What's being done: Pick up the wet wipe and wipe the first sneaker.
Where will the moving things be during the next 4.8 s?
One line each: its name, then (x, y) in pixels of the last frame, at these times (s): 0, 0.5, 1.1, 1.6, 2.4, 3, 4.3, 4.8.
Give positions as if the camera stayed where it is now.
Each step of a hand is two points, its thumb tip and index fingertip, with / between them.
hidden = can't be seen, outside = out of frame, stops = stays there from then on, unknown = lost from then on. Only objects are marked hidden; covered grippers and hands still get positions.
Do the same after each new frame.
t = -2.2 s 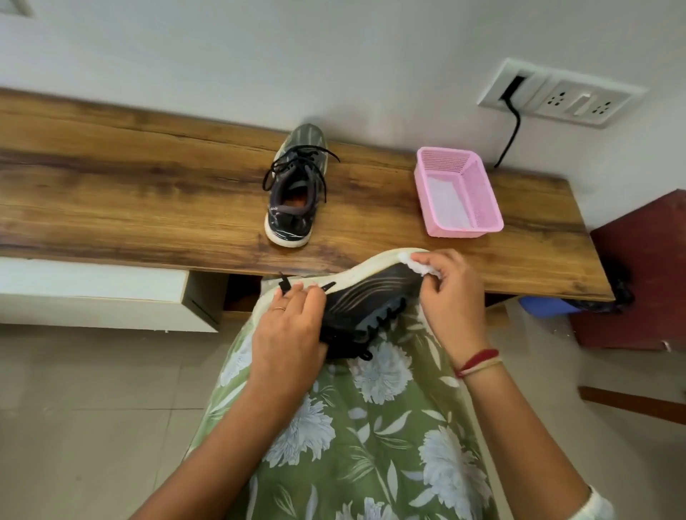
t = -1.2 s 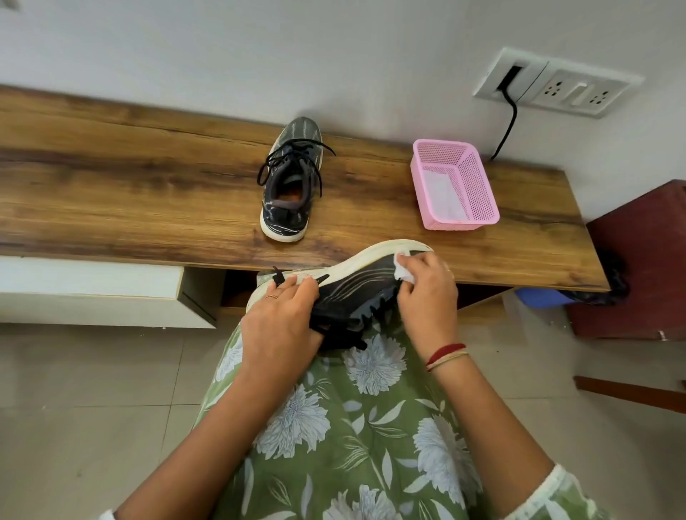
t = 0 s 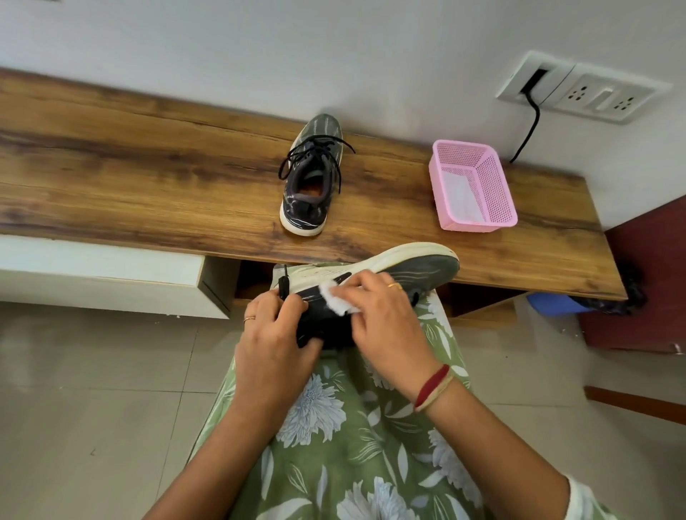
white wet wipe: (337, 298) (324, 317) (347, 312) (341, 313) (355, 281) (323, 298) (319, 290) (329, 280)
left hand: (309, 342)/(299, 315) (307, 344)/(300, 317) (311, 337)/(302, 313) (310, 333)/(300, 314) (314, 346)/(301, 306) (310, 340)/(291, 304) stops
right hand: (357, 306)/(331, 287) (343, 323)/(317, 310) (359, 330)/(337, 295) (363, 325)/(345, 300) (372, 280)/(343, 268) (338, 314)/(321, 305) (337, 310)/(322, 298) (339, 312)/(328, 288)

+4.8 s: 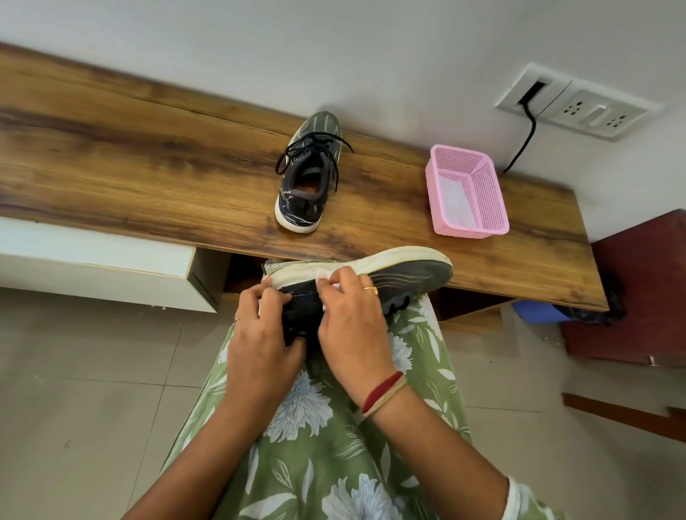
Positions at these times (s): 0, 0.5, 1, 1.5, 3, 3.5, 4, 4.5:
black sneaker with cream sole: (359, 287) (361, 278) (366, 280) (358, 273) (403, 226) (424, 236) (403, 257) (407, 258)
white wet wipe: (323, 278) (331, 274) (325, 277) (374, 277) (501, 230) (512, 237) (455, 224) (432, 261)
left hand: (294, 339)/(286, 303) (291, 304)/(306, 283) (288, 300)/(303, 276) (306, 289)/(305, 274) (428, 179)/(452, 167) (458, 187)/(477, 184) (438, 208)/(460, 195) (432, 210)/(456, 196)
right hand: (331, 310)/(322, 286) (341, 300)/(326, 262) (343, 296)/(323, 259) (385, 296)/(377, 260) (507, 229)/(515, 200) (520, 230)/(529, 205) (461, 238)/(457, 212) (443, 274)/(432, 244)

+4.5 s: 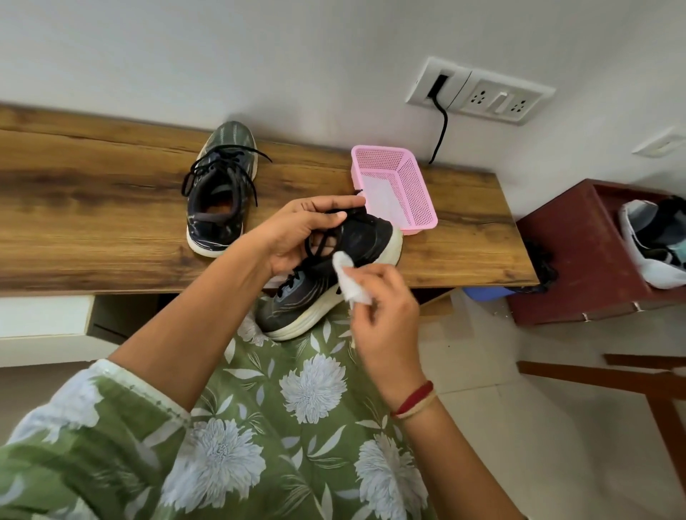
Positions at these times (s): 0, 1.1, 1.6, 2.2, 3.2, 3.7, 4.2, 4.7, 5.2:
white wet wipe: (348, 279) (369, 266) (348, 253) (358, 267) (361, 261) (358, 257) (359, 264) (356, 276) (381, 270)
left hand: (345, 222)/(366, 205) (343, 223)/(363, 205) (346, 222)/(368, 208) (355, 234)/(381, 219) (356, 237)/(383, 225) (353, 234)/(382, 223) (352, 236)/(382, 226) (349, 234)/(378, 222) (362, 239)/(379, 221)
right hand: (361, 291)/(346, 261) (383, 259)/(372, 228) (363, 271)/(353, 248) (374, 277)/(363, 260) (374, 271)/(367, 246) (370, 259)/(363, 240) (375, 265)/(365, 244) (372, 275)/(363, 248) (397, 251)/(384, 228)

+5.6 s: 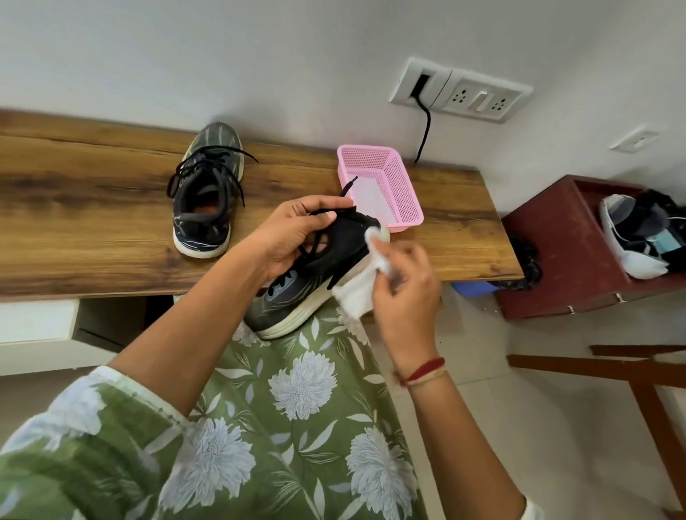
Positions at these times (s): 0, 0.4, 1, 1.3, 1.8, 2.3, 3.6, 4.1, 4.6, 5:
black sneaker with cream sole: (318, 272) (318, 274) (312, 266) (309, 267) (308, 264) (313, 254) (315, 261) (311, 263) (307, 261) (312, 250)
white wet wipe: (364, 277) (356, 240) (358, 244) (337, 237) (342, 227) (308, 270) (341, 242) (343, 219) (326, 231) (296, 271)
left hand: (334, 218)/(352, 206) (339, 222)/(358, 208) (336, 208)/(347, 197) (337, 222)/(350, 199) (332, 219)/(344, 196) (326, 219)/(339, 196) (332, 217)/(345, 196) (334, 220)/(344, 195) (319, 221)/(316, 210) (326, 222)/(301, 228)
right hand: (383, 266)/(373, 229) (367, 263)/(359, 237) (371, 231)/(368, 200) (337, 260)/(334, 230) (344, 247)/(342, 217) (322, 271)/(312, 241) (340, 271)/(338, 242) (349, 238)/(348, 213) (331, 257)/(324, 225) (309, 293)/(298, 268)

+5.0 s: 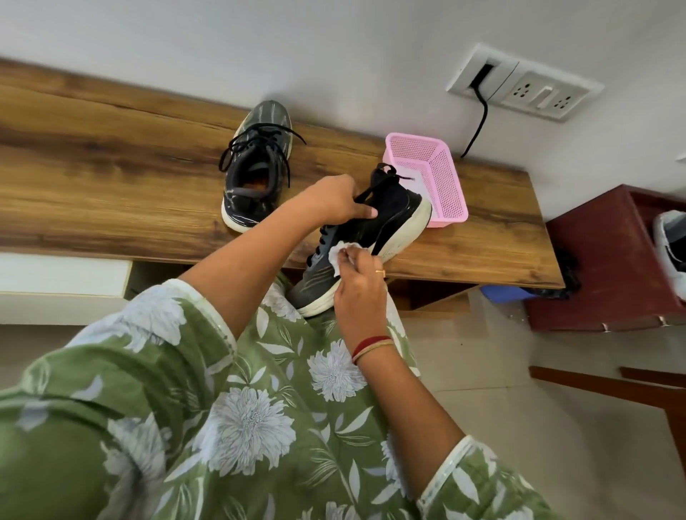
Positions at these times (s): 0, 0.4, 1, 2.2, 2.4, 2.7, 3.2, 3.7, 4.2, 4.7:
black sneaker with cream sole: (359, 236) (363, 241) (354, 245) (365, 238) (366, 234) (357, 246) (347, 237) (340, 238) stops
white wet wipe: (341, 255) (293, 310) (380, 225) (314, 286) (340, 283) (432, 226) (394, 174) (369, 222) (373, 206) (377, 184)
left hand: (376, 209)/(351, 213) (382, 215)/(360, 216) (376, 209)/(357, 216) (379, 207)/(359, 217) (381, 194)/(361, 215) (395, 203)/(378, 217) (366, 185)/(366, 188) (355, 179)/(353, 183) stops
right hand: (352, 279)/(343, 253) (311, 306)/(293, 303) (383, 253)/(376, 224) (327, 297)/(311, 293) (359, 280)/(342, 263) (444, 225)/(441, 207) (406, 184)/(395, 163) (380, 231)/(372, 208) (377, 227)/(374, 206) (385, 194)/(385, 167)

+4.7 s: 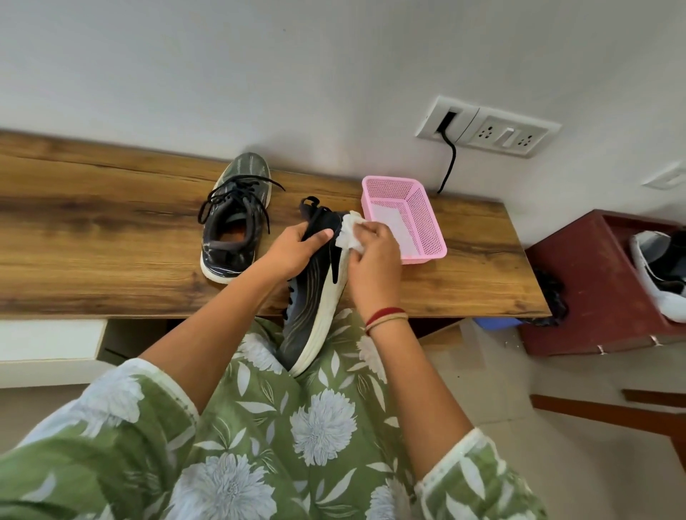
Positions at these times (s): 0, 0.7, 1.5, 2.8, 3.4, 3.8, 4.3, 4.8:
white wet wipe: (349, 232) (334, 254) (326, 253) (320, 292) (323, 279) (348, 285) (327, 349) (321, 360)
left hand: (331, 228)/(329, 234) (314, 218)/(314, 223) (311, 216)/(305, 224) (307, 219)/(292, 225) (310, 221)/(295, 227) (314, 221)/(302, 229) stops
right hand: (357, 241)/(356, 215) (347, 263)/(336, 247) (332, 262)/(327, 251) (333, 295)/(323, 291) (332, 281)/(325, 280) (352, 286)/(338, 275) (347, 344)/(326, 330) (325, 407)/(312, 376)

